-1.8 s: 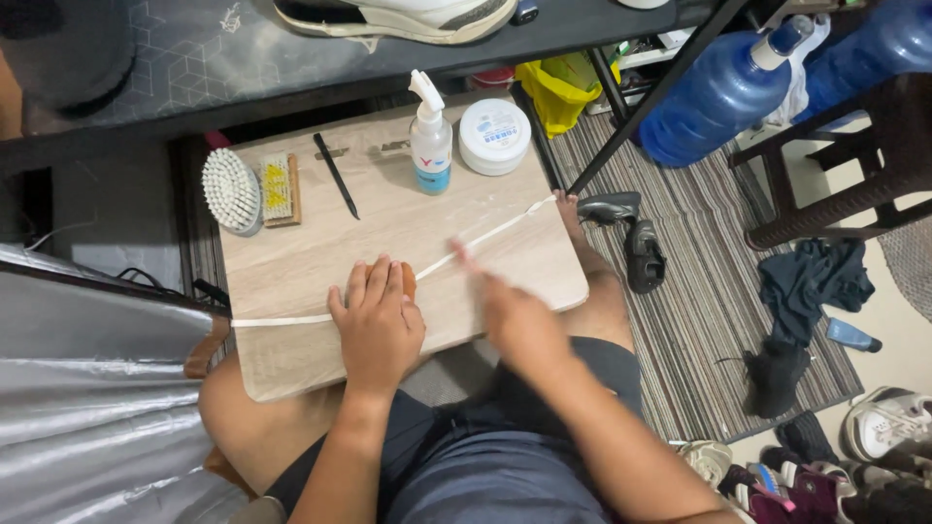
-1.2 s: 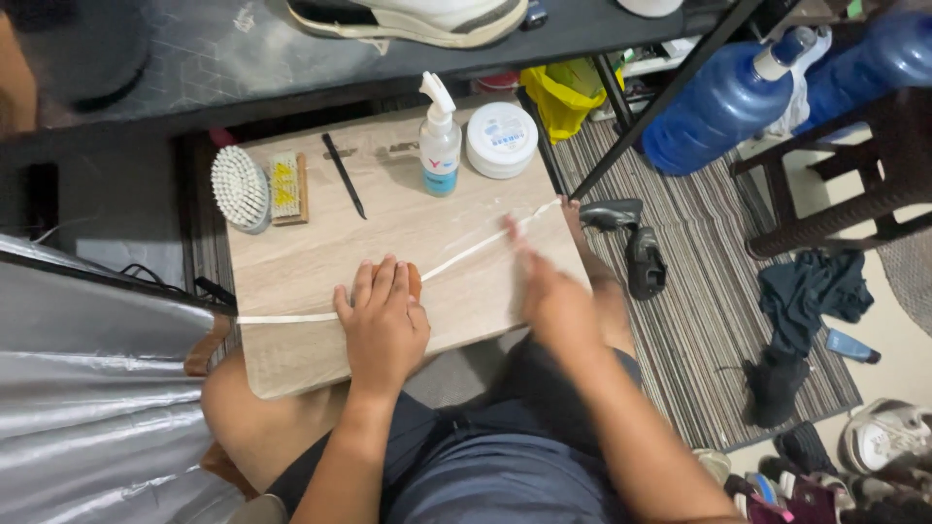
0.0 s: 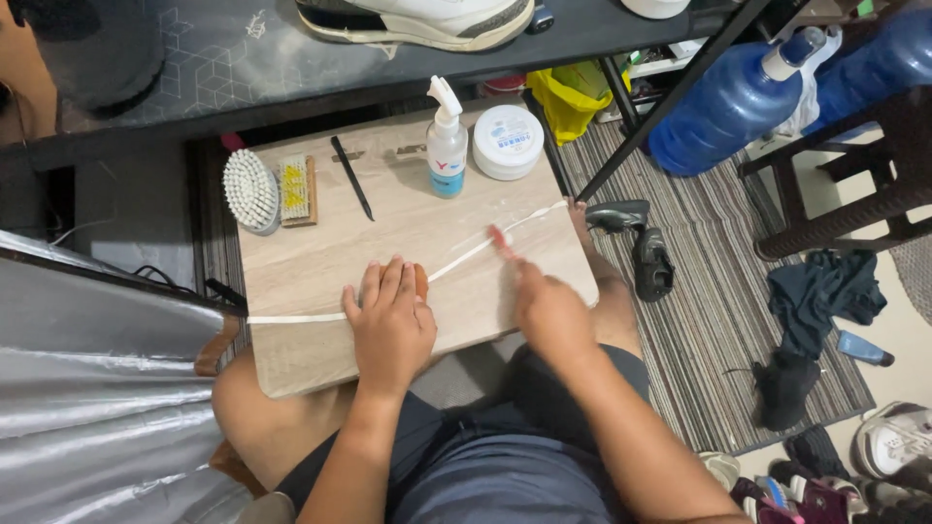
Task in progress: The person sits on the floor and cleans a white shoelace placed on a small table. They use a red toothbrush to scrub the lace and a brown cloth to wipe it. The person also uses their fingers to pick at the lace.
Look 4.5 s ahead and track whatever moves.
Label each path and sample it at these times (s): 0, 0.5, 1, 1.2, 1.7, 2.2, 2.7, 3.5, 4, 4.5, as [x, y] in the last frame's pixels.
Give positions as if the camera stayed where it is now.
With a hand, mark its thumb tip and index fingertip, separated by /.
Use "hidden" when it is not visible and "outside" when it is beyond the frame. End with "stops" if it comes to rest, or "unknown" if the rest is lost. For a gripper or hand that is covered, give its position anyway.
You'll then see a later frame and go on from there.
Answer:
red toothbrush: [504, 247] [505, 248] [479, 264] [505, 246] [490, 257] [451, 283] [459, 282] [450, 287] [483, 263] [502, 247]
right hand: [524, 288]/[523, 269] [524, 286]/[523, 273] [501, 304]/[499, 290] [523, 286]/[522, 271] [510, 291]/[512, 283] [479, 322]/[474, 300] [488, 325]/[479, 300] [477, 326]/[470, 302] [504, 297]/[501, 282] [521, 280]/[518, 270]

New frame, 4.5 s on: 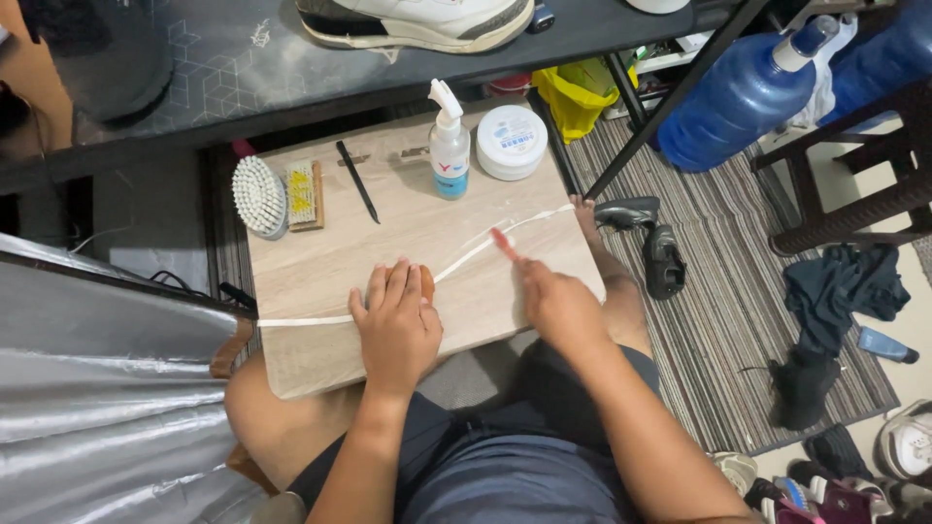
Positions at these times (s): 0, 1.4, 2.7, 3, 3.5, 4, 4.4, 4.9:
red toothbrush: [508, 249] [523, 242] [528, 226] [528, 226] [507, 221] [499, 237] stops
brown cloth: [427, 282] [427, 282] [423, 301] [423, 302] [421, 293] [419, 288] [405, 284] [490, 257]
white shoelace: [441, 275] [442, 275] [443, 274] [442, 275] [441, 276] [439, 275] [427, 279] [411, 290]
left hand: [424, 303]/[419, 270] [424, 302]/[419, 270] [453, 340]/[419, 279] [452, 334]/[418, 279] [439, 317]/[420, 282] [444, 312]/[419, 274] [410, 311]/[399, 264] [493, 284]/[485, 240]
right hand: [528, 282]/[525, 271] [541, 275]/[538, 264] [544, 249]/[540, 240] [544, 248]/[541, 237] [526, 240]/[513, 227] [525, 251]/[509, 244] stops

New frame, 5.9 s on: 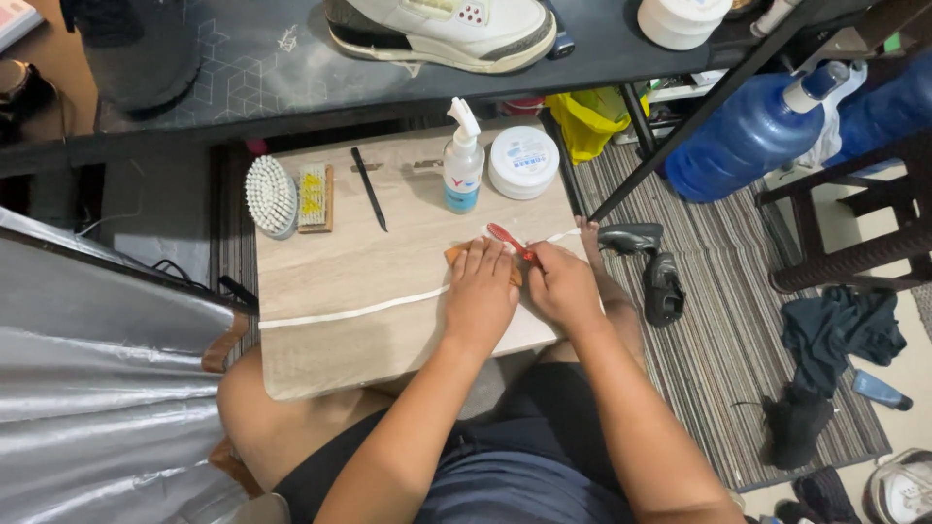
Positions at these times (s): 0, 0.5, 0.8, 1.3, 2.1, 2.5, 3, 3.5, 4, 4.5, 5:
brown cloth: [460, 256] [445, 264] [436, 274] [391, 301] [445, 274] [429, 283] [361, 321] [446, 314] [434, 281] [363, 323] [449, 268]
white shoelace: [428, 294] [421, 297] [407, 306] [428, 299] [419, 305] [398, 314] [419, 304] [382, 323] [406, 308] [420, 304] [416, 302]
left hand: [513, 285]/[506, 250] [496, 298]/[490, 263] [480, 310]/[472, 274] [423, 341]/[412, 303] [492, 303]/[488, 273] [464, 316]/[462, 289] [387, 357]/[381, 325] [449, 323]/[446, 285] [473, 310]/[471, 282] [402, 354]/[397, 323] [501, 291]/[503, 264]

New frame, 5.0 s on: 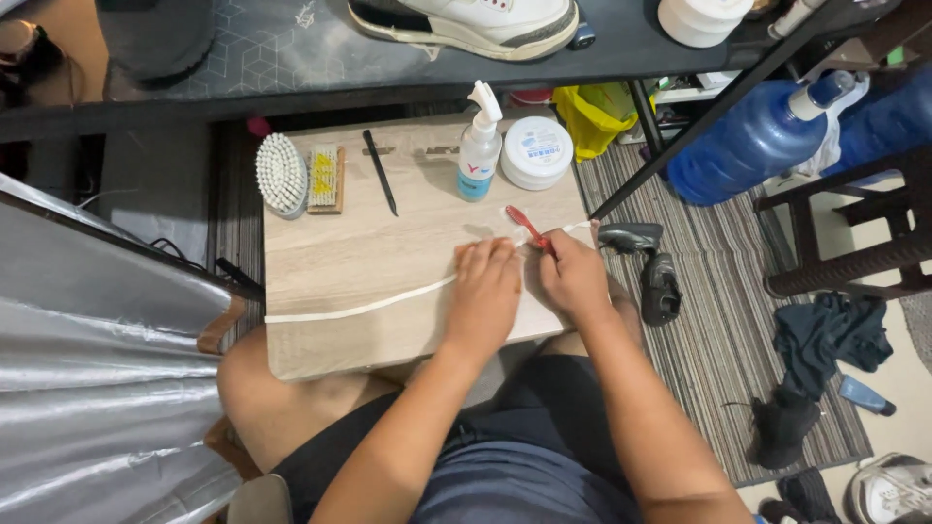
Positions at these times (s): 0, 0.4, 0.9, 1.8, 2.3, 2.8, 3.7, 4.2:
brown cloth: [466, 253] [482, 252] [425, 281] [441, 294] [443, 294] [455, 292] [452, 292] [480, 241]
white shoelace: [430, 287] [436, 287] [469, 274] [457, 279] [457, 279] [467, 273] [464, 275] [438, 280]
left hand: [517, 279]/[520, 253] [518, 282]/[517, 255] [458, 317]/[463, 292] [440, 308]/[446, 280] [440, 305]/[446, 280] [454, 304]/[460, 278] [449, 304]/[453, 276] [525, 269]/[526, 248]

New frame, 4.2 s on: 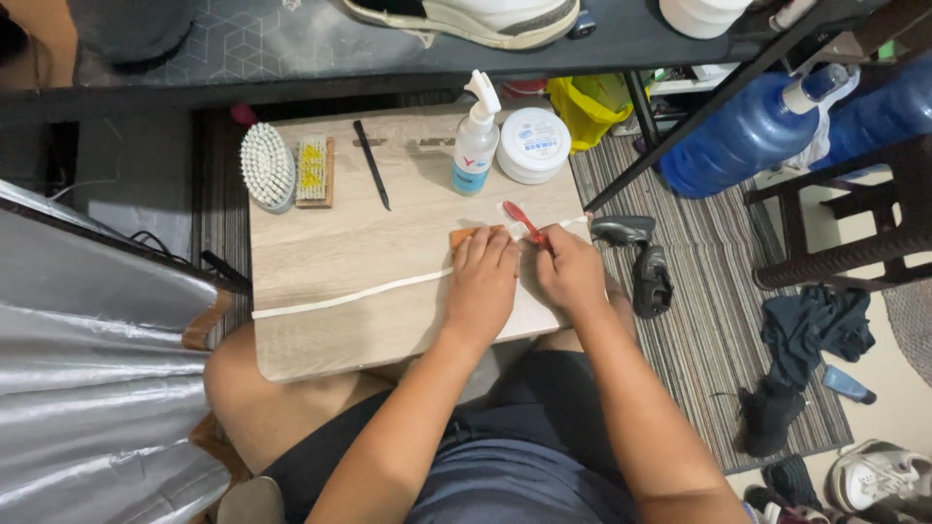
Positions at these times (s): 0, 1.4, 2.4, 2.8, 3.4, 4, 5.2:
brown cloth: [469, 236] [488, 242] [460, 252] [451, 257] [444, 261] [445, 252] [445, 244]
left hand: [515, 265]/[516, 243] [535, 273]/[538, 254] [498, 281]/[499, 259] [487, 290]/[491, 266] [478, 293]/[483, 269] [485, 281]/[486, 260] [489, 270]/[491, 252]

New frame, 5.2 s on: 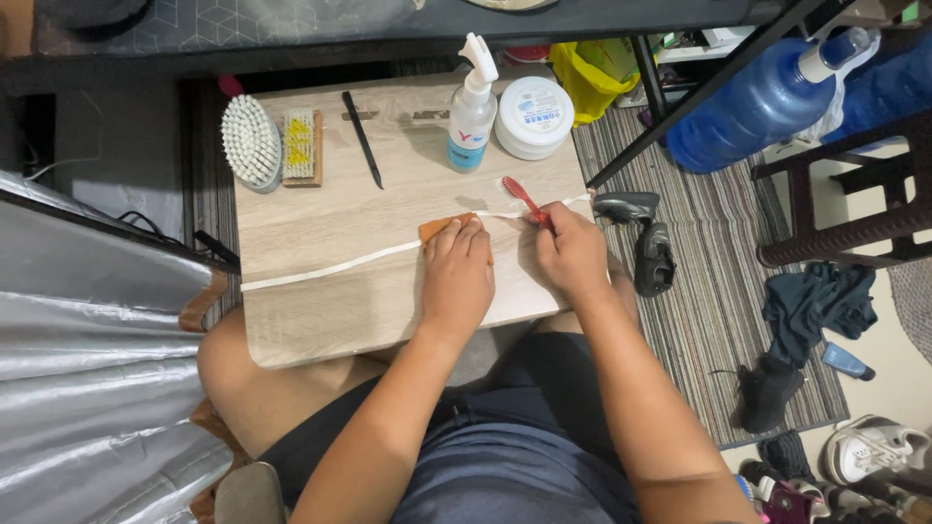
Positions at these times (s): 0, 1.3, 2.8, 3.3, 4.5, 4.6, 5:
red toothbrush: [529, 202] [528, 201] [526, 203] [528, 206] [516, 245] [499, 256] [486, 252]
brown cloth: [440, 227] [439, 227] [465, 213] [422, 240] stops
white shoelace: [412, 245] [412, 245] [426, 240] [389, 253] stops
left hand: [485, 254]/[487, 236] [487, 255]/[487, 235] [505, 245]/[509, 223] [457, 277]/[461, 250] stops
right hand: [543, 228]/[537, 220] [542, 230]/[538, 219] [541, 229]/[537, 219] [543, 233]/[536, 223] [537, 270]/[540, 267] [518, 277]/[524, 278] [509, 274]/[516, 276]

